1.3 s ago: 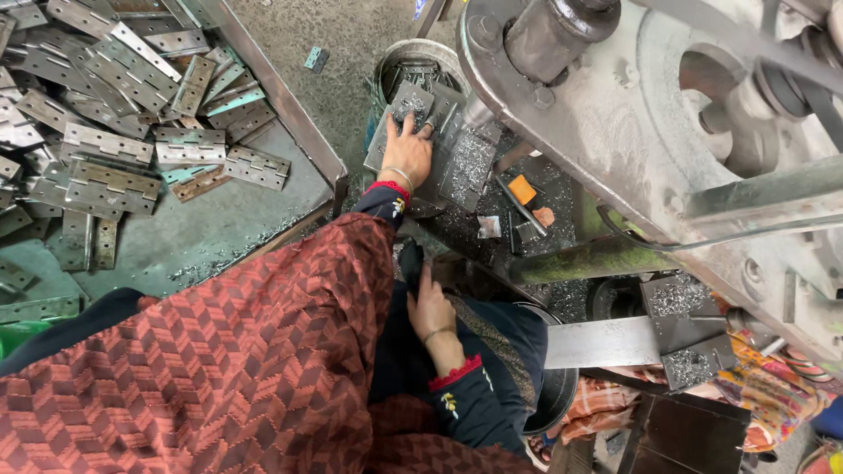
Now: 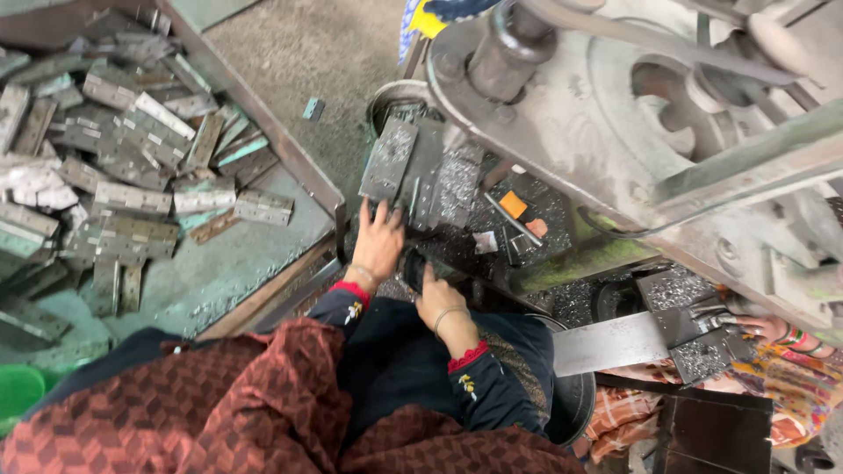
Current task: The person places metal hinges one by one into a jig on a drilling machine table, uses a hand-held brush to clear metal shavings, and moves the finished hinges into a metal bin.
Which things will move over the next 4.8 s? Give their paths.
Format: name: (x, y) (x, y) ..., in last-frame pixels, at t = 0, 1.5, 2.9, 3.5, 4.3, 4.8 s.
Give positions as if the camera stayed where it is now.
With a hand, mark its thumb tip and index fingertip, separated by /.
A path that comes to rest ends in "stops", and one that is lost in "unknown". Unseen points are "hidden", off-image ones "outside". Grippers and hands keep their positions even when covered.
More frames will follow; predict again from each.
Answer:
steel butt hinge: (414, 200) (418, 182) (421, 178) (424, 170) (430, 154) (435, 146)
sliding steel jig plate: (420, 178) (419, 167) (421, 168) (421, 169) (423, 165) (426, 161)
left hand: (396, 236)/(396, 225) (406, 209)/(403, 204) (417, 206)/(412, 207) (414, 197)/(411, 198) (419, 182)/(416, 182) (424, 175)/(419, 171)
right hand: (420, 297)/(432, 262) (419, 269)/(432, 241) (427, 278)/(437, 254) (424, 292)/(438, 260) (414, 311)/(433, 274) (418, 306)/(435, 272)

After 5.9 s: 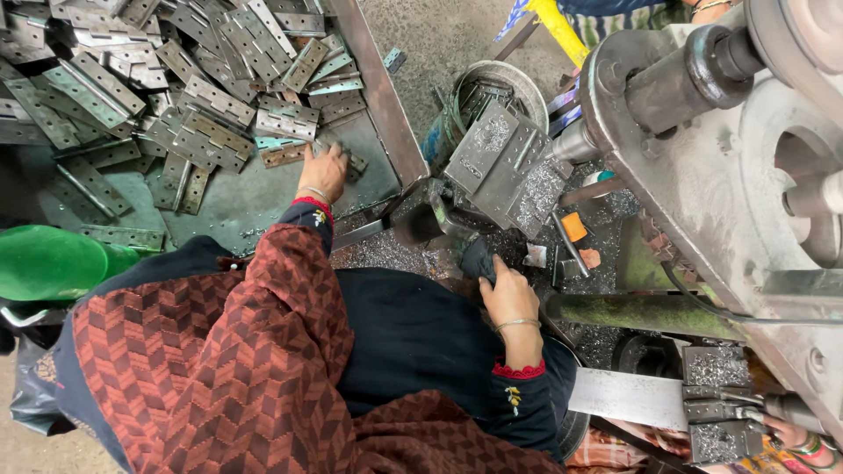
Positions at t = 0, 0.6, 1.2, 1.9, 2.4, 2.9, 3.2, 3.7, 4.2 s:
steel butt hinge: (340, 158) (328, 191) (322, 193) (322, 187) (507, 188) (510, 176) (513, 167) stops
left hand: (337, 173)/(341, 162) (324, 203)/(325, 175) (313, 204)/(314, 179) (320, 187)/(319, 159) (489, 197)/(489, 176) (485, 197)/(481, 190) (487, 194)/(482, 187) (494, 182)/(488, 179) (494, 186)/(488, 182)
right hand: (481, 279)/(496, 255) (480, 279)/(495, 255) (480, 281)/(495, 256) (481, 280)/(496, 254) (480, 279)/(495, 254) (477, 279)/(497, 252) (455, 304)/(483, 271) (458, 302)/(484, 270) (463, 297)/(489, 267)

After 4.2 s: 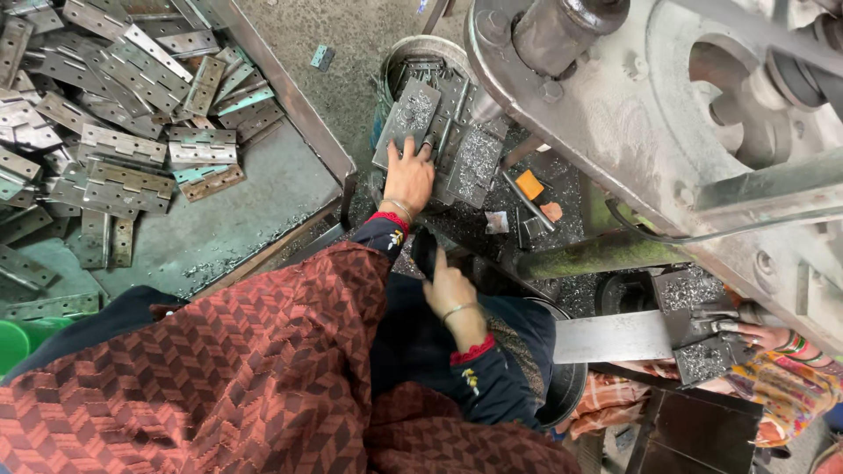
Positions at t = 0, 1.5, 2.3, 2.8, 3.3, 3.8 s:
steel butt hinge: (443, 140) (448, 121) (427, 177) (420, 179) (441, 175) (431, 151)
left hand: (429, 169)/(423, 166) (435, 153)/(429, 146) (405, 212)/(403, 200) (413, 194)/(414, 183) (410, 173)/(410, 152) (418, 185)/(415, 177)
right hand: (424, 286)/(443, 250) (412, 296)/(434, 260) (421, 289)/(437, 249) (424, 264)/(443, 237) (465, 188)/(471, 180) (420, 266)/(437, 231)

